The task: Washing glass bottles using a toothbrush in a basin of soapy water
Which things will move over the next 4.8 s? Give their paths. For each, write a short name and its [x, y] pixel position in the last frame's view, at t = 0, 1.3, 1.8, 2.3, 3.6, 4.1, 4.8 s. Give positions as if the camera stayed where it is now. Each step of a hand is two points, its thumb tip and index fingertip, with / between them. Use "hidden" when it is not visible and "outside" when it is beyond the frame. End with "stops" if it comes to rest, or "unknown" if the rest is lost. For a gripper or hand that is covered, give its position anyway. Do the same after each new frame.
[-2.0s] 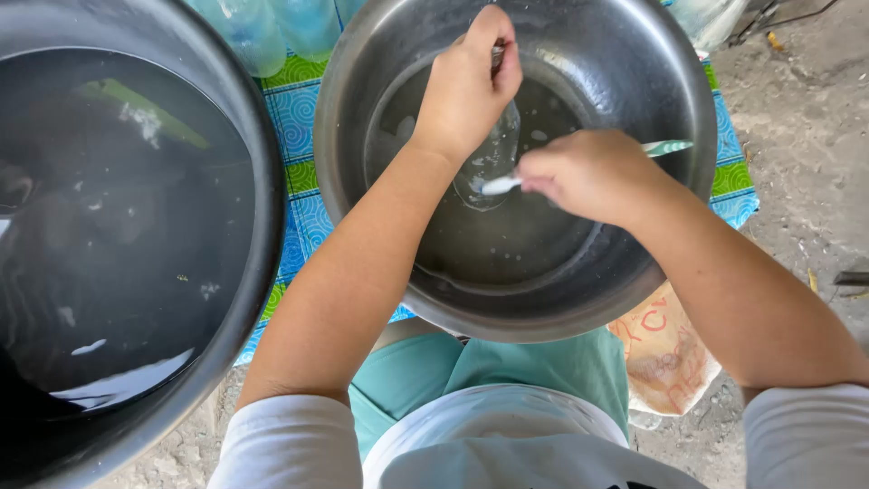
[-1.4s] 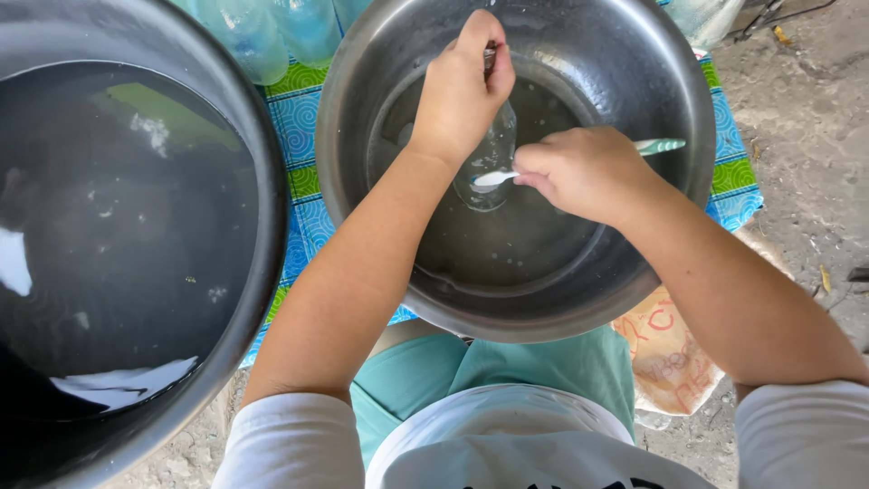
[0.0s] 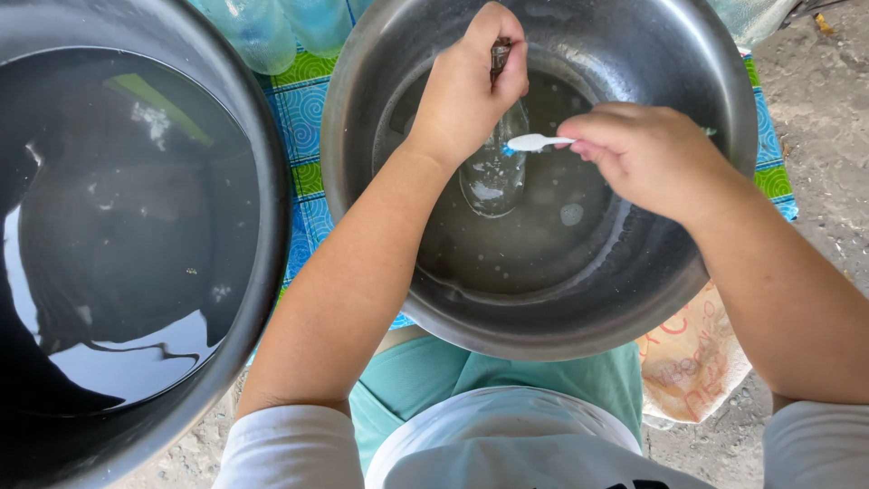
clear glass bottle: [494, 144] [505, 144] [502, 145] [509, 147] [506, 131] [484, 127] [495, 134]
white and green toothbrush: [608, 139] [583, 181] [583, 176] [589, 189] [608, 144] [578, 165] [584, 172]
left hand: [519, 62]/[514, 46] [527, 65]/[527, 50] [524, 74]/[525, 54] [531, 70]/[530, 54] [533, 68]/[526, 69] [504, 54]/[495, 59] [524, 69]/[507, 63]
right hand: [593, 147]/[567, 135] [550, 197]/[534, 194] [547, 182]/[541, 176] [552, 202]/[545, 206] [569, 156]/[568, 152] [542, 183]/[538, 177] [533, 181]/[534, 184]

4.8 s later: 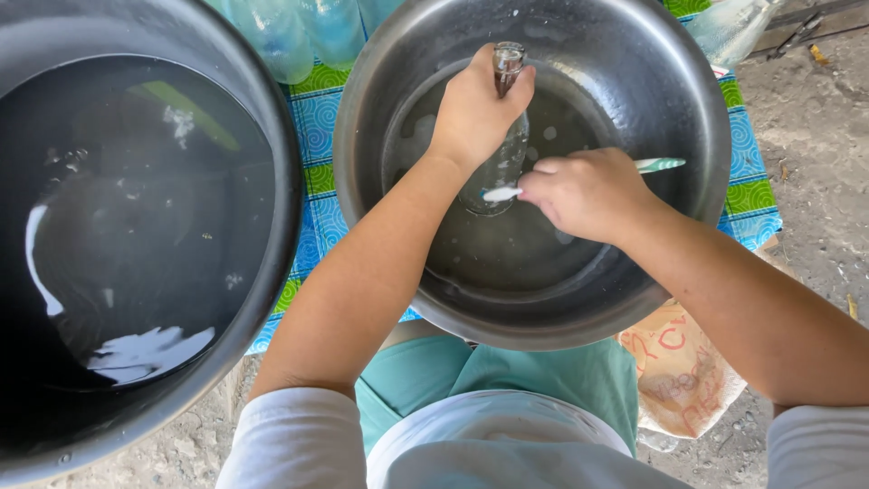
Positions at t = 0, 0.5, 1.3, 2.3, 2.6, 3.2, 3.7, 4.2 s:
white and green toothbrush: [584, 178] [589, 174] [598, 170] [589, 184] [590, 186] [593, 180] [601, 173] [592, 178]
right hand: [535, 186]/[536, 188] [551, 190]/[544, 191] [554, 176]/[551, 178] [549, 199]/[540, 201] [547, 200]/[539, 200] [551, 191]/[543, 190] [558, 176]/[555, 176] [552, 188]/[544, 185]

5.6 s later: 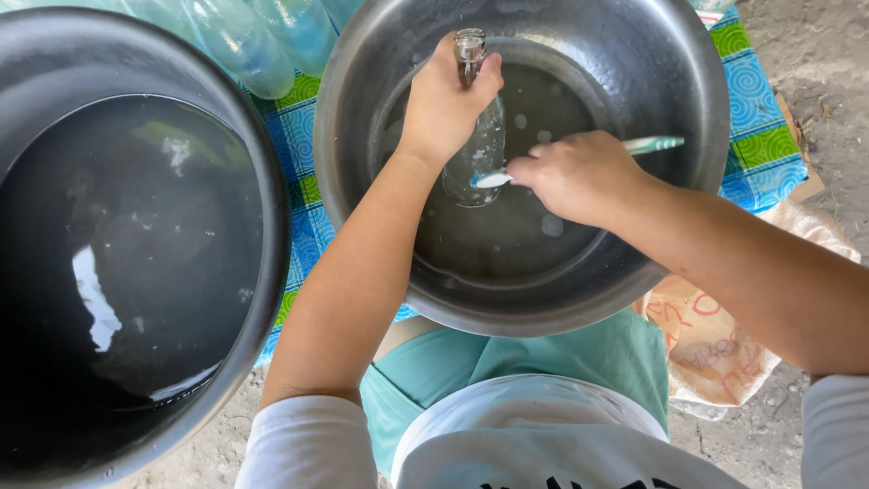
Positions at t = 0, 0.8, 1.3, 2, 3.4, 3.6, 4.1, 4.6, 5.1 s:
clear glass bottle: [477, 129] [475, 130] [473, 132] [461, 127] stops
white and green toothbrush: [577, 159] [577, 158] [582, 146] [555, 151] [567, 150] [564, 155] [560, 168] [567, 148] [560, 164]
left hand: [495, 67]/[483, 53] [491, 68]/[478, 54] [490, 72]/[474, 54] [469, 59]/[458, 63] [468, 73]/[467, 70] [465, 65]/[464, 57] [475, 60]/[470, 57] stops
right hand: [538, 176]/[533, 176] [534, 175]/[530, 175] [534, 156]/[533, 155] [531, 162]/[512, 143] [544, 158]/[537, 156] [545, 163]/[540, 166] [537, 178]/[534, 180] [546, 152]/[539, 154] [536, 172]/[536, 176]

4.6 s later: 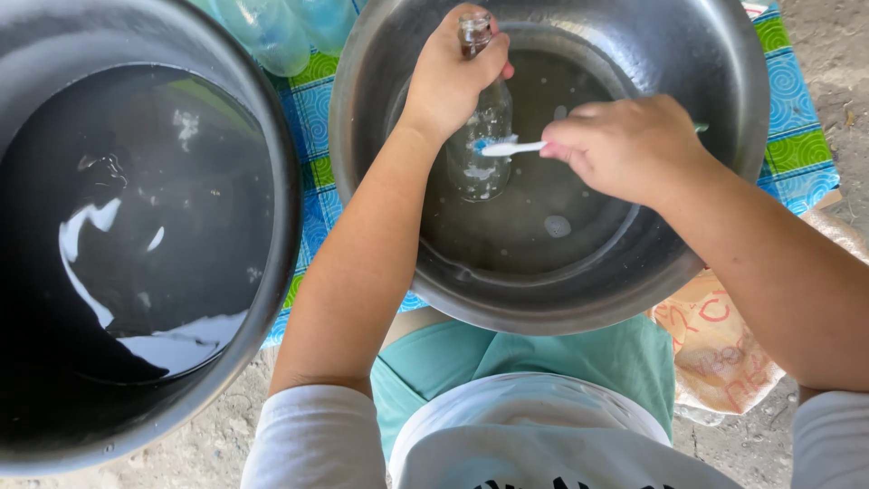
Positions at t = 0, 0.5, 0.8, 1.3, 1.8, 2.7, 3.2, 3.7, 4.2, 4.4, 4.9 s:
white and green toothbrush: [591, 139] [582, 155] [581, 160] [579, 162] [593, 141] [599, 152] [587, 161] [582, 162] [576, 162] [581, 154] [580, 164]
left hand: [500, 46]/[496, 36] [501, 43]/[496, 34] [503, 41]/[497, 35] [507, 39]/[497, 14] [501, 42]/[489, 24] [496, 43]/[488, 34] [511, 47]/[504, 34] stops
right hand: [569, 142]/[561, 143] [556, 162]/[556, 166] [549, 171]/[556, 170] [550, 170]/[551, 174] [564, 145]/[565, 144] [565, 161]/[570, 164] [553, 174]/[559, 179] [551, 174]/[553, 177] [541, 171]/[549, 170] [552, 163]/[547, 166] [552, 174]/[549, 177]

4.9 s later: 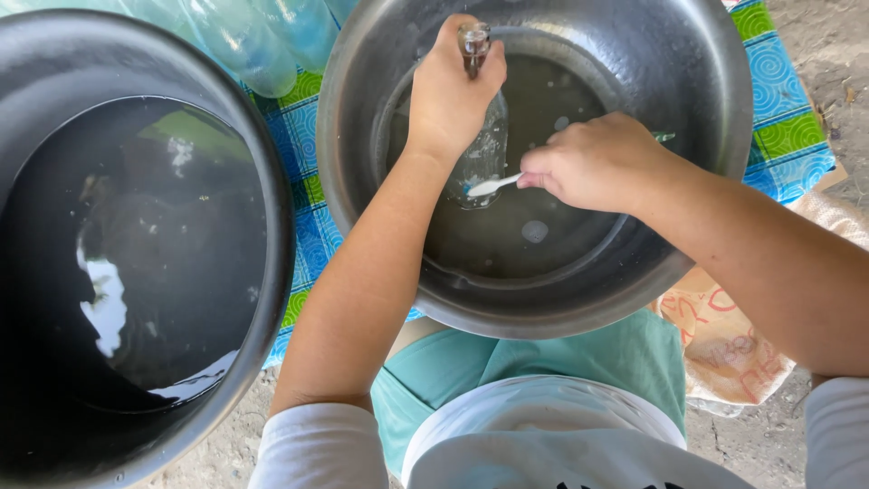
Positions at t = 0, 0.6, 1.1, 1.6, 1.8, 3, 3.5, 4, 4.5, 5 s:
white and green toothbrush: [569, 163] [576, 157] [569, 165] [571, 168] [578, 146] [587, 150] [577, 153] [577, 159] [578, 168] [573, 172]
right hand: [542, 175]/[539, 178] [549, 172]/[544, 173] [537, 179]/[541, 177] [536, 181]/[549, 181] [544, 160]/[548, 161] [559, 158]/[556, 157] [541, 163]/[551, 161] [541, 169]/[553, 168] [540, 186]/[560, 181] [538, 189]/[555, 187]

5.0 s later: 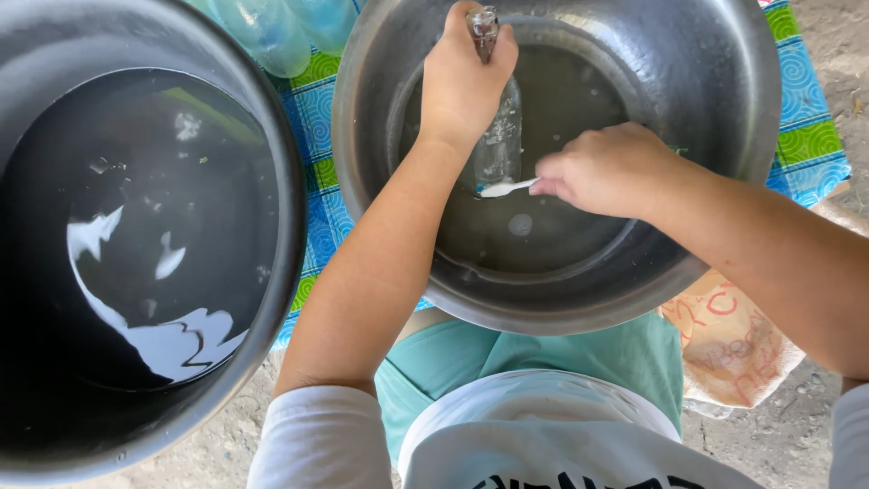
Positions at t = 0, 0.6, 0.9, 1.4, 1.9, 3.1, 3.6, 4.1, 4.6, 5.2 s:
clear glass bottle: [494, 115] [485, 116] [482, 118] [462, 114] [451, 118] [442, 114] [442, 116] stops
white and green toothbrush: [581, 170] [591, 162] [610, 123] [613, 162] [549, 91] [549, 94] [547, 109] [548, 93] [550, 105] [548, 110]
left hand: [506, 36]/[484, 21] [500, 38]/[483, 23] [495, 40]/[486, 23] [471, 10]/[471, 27] [470, 15]/[470, 29] [462, 17]/[462, 27] [468, 15]/[477, 34] [464, 19]/[471, 37] [469, 16]/[479, 46] [470, 17]/[481, 50]
right hand: [545, 185]/[562, 185] [572, 183]/[574, 172] [589, 140]/[589, 128] [620, 176]/[593, 171] [540, 102]/[526, 94] [544, 100]/[536, 100] [548, 117]/[536, 110] [547, 97]/[539, 91] [547, 106]/[538, 103] [545, 110]/[541, 109]

